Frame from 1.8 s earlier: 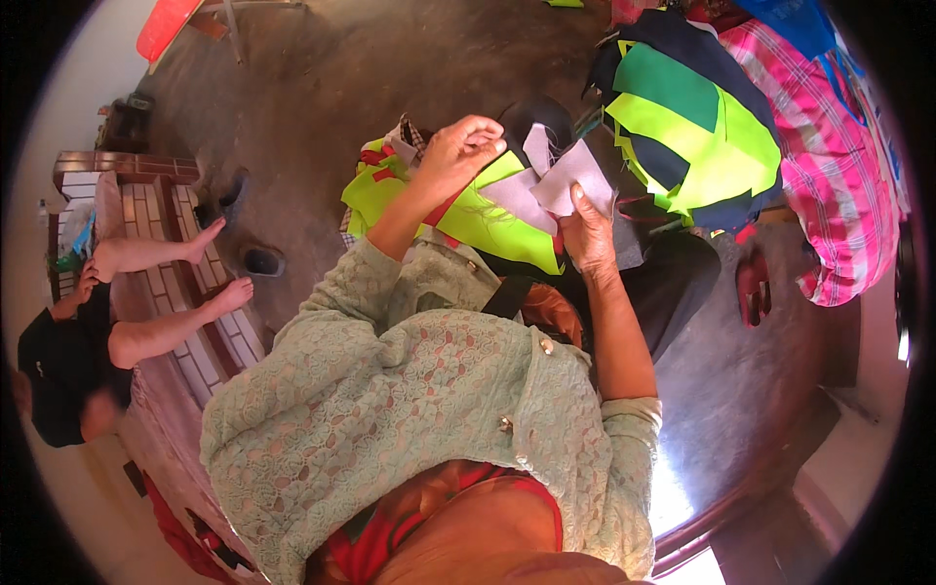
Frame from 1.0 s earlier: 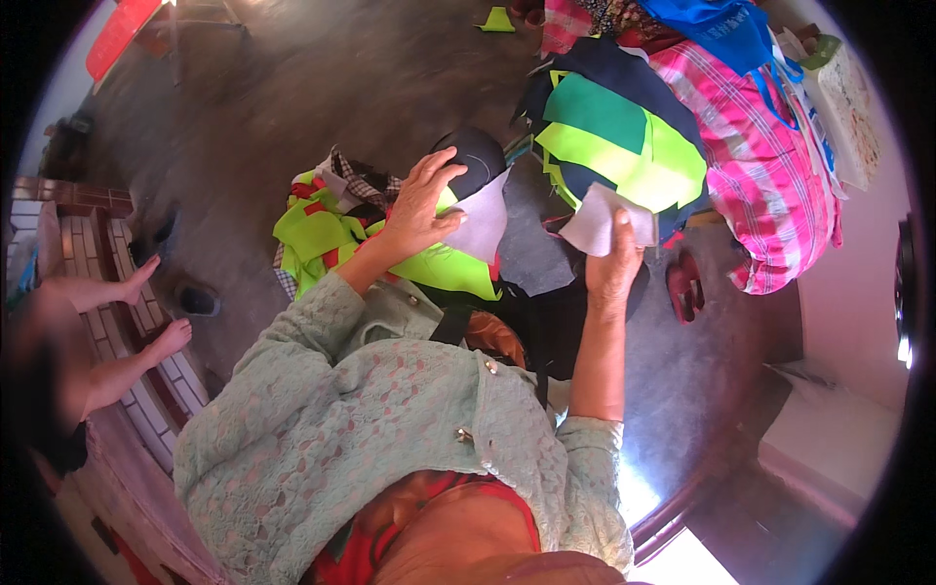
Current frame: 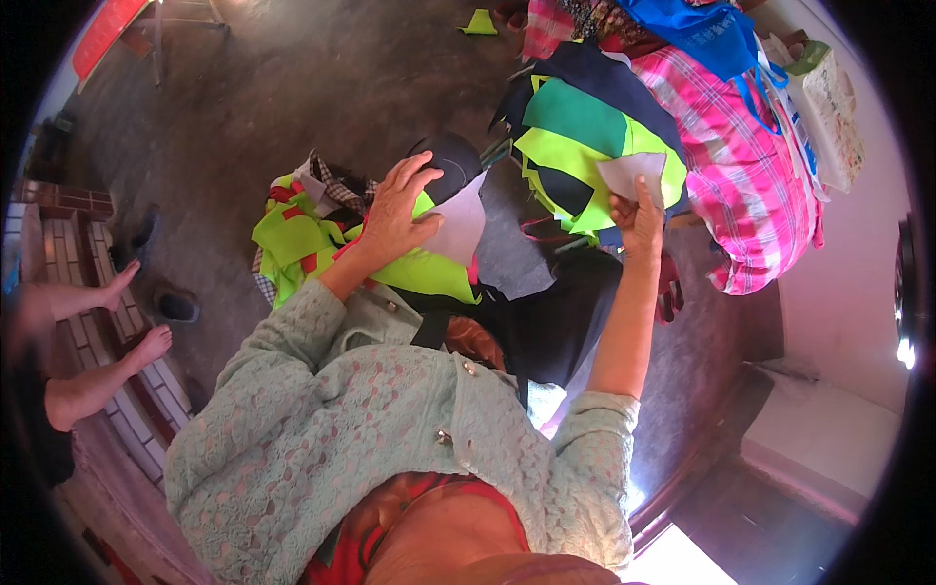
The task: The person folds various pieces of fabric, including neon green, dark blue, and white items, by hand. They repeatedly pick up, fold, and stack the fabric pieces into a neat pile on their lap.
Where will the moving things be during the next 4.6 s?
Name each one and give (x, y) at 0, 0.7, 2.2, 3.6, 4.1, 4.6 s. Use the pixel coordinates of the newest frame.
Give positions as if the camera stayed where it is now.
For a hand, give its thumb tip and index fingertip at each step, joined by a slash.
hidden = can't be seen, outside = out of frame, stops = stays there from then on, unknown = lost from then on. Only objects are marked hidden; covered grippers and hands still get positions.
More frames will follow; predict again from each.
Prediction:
pale lilac fabric piece: (458, 222) (458, 222) (510, 221) (513, 222) (506, 216) (552, 175)
neon green fabric piece: (427, 272) (427, 272) (508, 159) (589, 150) stops
left hand: (435, 217)/(437, 175) (437, 214)/(438, 174) (494, 132)/(494, 125) (504, 187)/(504, 178) (501, 214)/(512, 202) (557, 176)/(576, 160)
right hand: (640, 178)/(632, 177) (491, 230)/(504, 218) (533, 218)/(530, 212) (538, 221)/(530, 198) (538, 223)/(535, 200) (495, 223)/(487, 220)

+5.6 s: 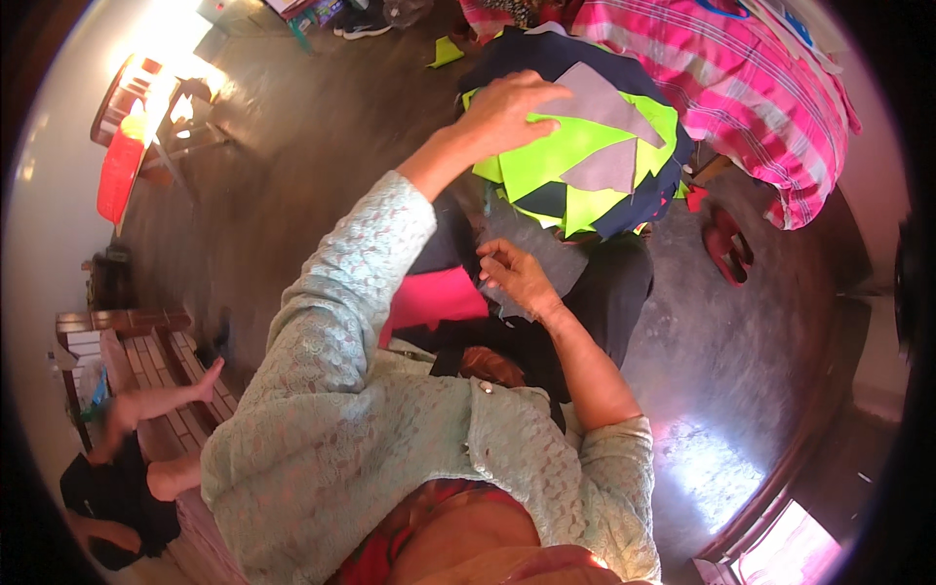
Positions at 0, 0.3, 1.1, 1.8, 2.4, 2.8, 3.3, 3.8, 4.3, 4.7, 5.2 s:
large neon green fabric piece: hidden hidden (342, 308) (342, 308) (342, 308) (340, 310) (325, 302) (321, 238) (409, 239) (454, 256) (463, 251)
small neon green fabric piece: hidden hidden hidden hidden hidden hidden hidden (357, 280) (416, 291) (473, 302) (483, 286)
blue-gray fabric piece: hidden hidden hidden hidden hidden hidden hidden (331, 293) (401, 306) (433, 310) (440, 310)
left hand: (548, 125)/(564, 97) (403, 140)/(403, 116) (335, 310)/(338, 310) (379, 357)/(366, 355) (409, 331)/(395, 321) (360, 328)/(361, 323) (308, 304)/(312, 295) (286, 251)/(295, 236) (363, 231)/(384, 221) (413, 235)/(432, 229) (430, 237)/(443, 235)
right hand: (484, 263)/(481, 257) (484, 271)/(481, 267) (471, 283)/(476, 266) (408, 327)/(388, 300) (412, 328)/(396, 302) (411, 330)/(393, 303) (411, 326)/(391, 301) (408, 327)/(392, 301) (452, 264)/(495, 206) (493, 267)/(481, 240) (508, 262)/(497, 224)

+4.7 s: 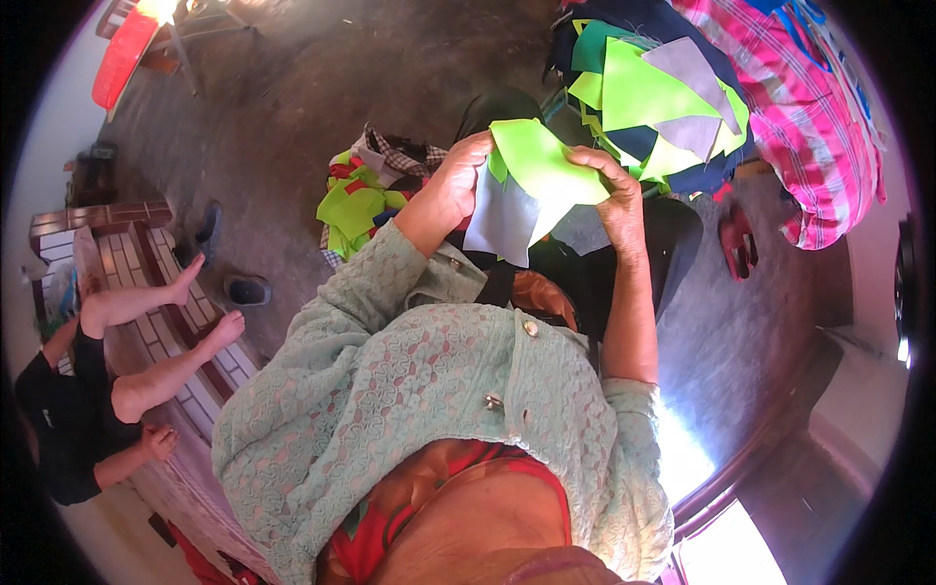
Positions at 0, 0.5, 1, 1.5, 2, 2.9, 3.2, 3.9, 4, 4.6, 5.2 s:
large neon green fabric piece: (544, 165) (553, 163) (554, 166) (566, 157) (571, 166) (650, 8) (631, 58) (623, 52) (624, 51) (629, 62) (629, 62)
small neon green fabric piece: (547, 218) (557, 205) (559, 202) (555, 210) (549, 198) (538, 177) (542, 176) (542, 174) (543, 174) (546, 170) (550, 161)
left hand: (499, 133)/(519, 133) (513, 141)/(525, 143) (516, 149)/(525, 150) (522, 148)/(530, 151) (527, 157)/(535, 152) (529, 168)/(528, 156) (532, 170)/(531, 158) (528, 168)/(528, 158) (529, 168)/(529, 157) (523, 156)/(528, 150) (528, 165)/(533, 156)
right hand: (575, 188)/(573, 158) (599, 187)/(584, 148) (597, 180)/(585, 149) (618, 156)/(599, 159) (630, 155)/(614, 149) (713, 16)/(695, 2) (684, 80)/(693, 69) (608, 94)/(630, 58) (612, 93)/(634, 58) (575, 174)/(542, 176) (563, 182)/(552, 170)

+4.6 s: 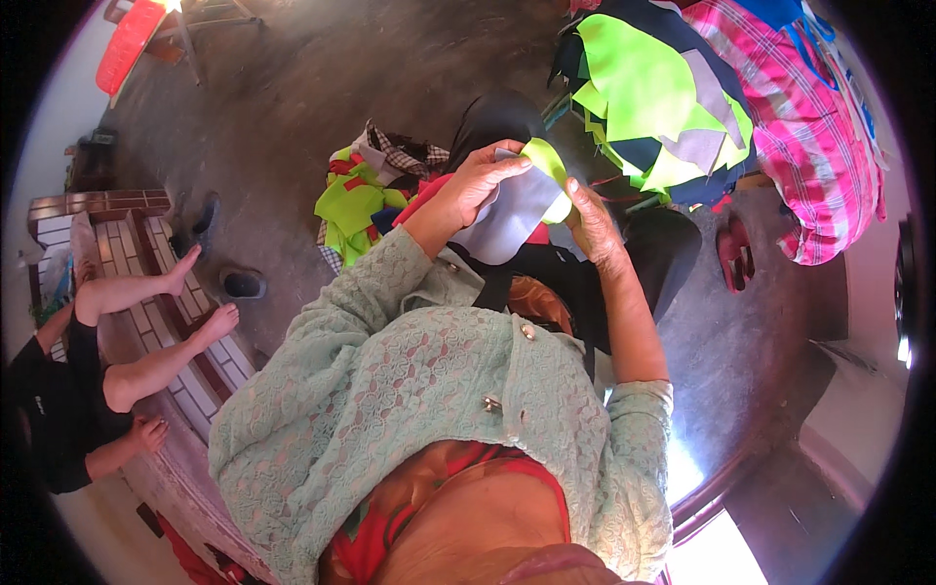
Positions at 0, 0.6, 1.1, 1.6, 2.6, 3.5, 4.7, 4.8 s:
small neon green fabric piece: (548, 175) (553, 166) (574, 176) (640, 175) (672, 120) (683, 122) stops
blue-gray fabric piece: (509, 214) (514, 218) (522, 216) (523, 215) (522, 210) (548, 193) (735, 120) (731, 117)
left hand: (527, 161)/(531, 154) (531, 169)/(536, 161) (531, 169)/(543, 168) (530, 168)/(544, 171) (525, 161)/(540, 163) (519, 156)/(534, 144) (522, 160)/(536, 155) (522, 159)/(536, 154)
right hand: (577, 181)/(544, 181) (564, 188)/(555, 176) (589, 173)/(577, 163) (682, 161)/(677, 140) (657, 125)/(685, 94) (572, 197)/(571, 185) (733, 129)/(776, 132) (724, 124)/(764, 124)

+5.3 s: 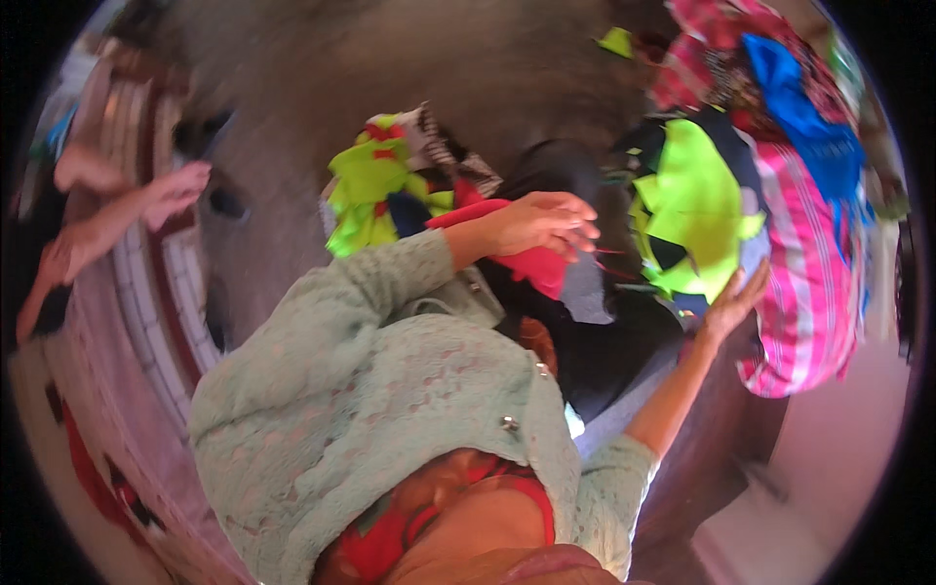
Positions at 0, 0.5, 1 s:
left hand: (576, 216)/(591, 219) (390, 102)/(399, 97) (369, 195)/(370, 194)
right hand: (733, 265)/(760, 256) (490, 272)/(487, 225) (485, 266)/(481, 229)

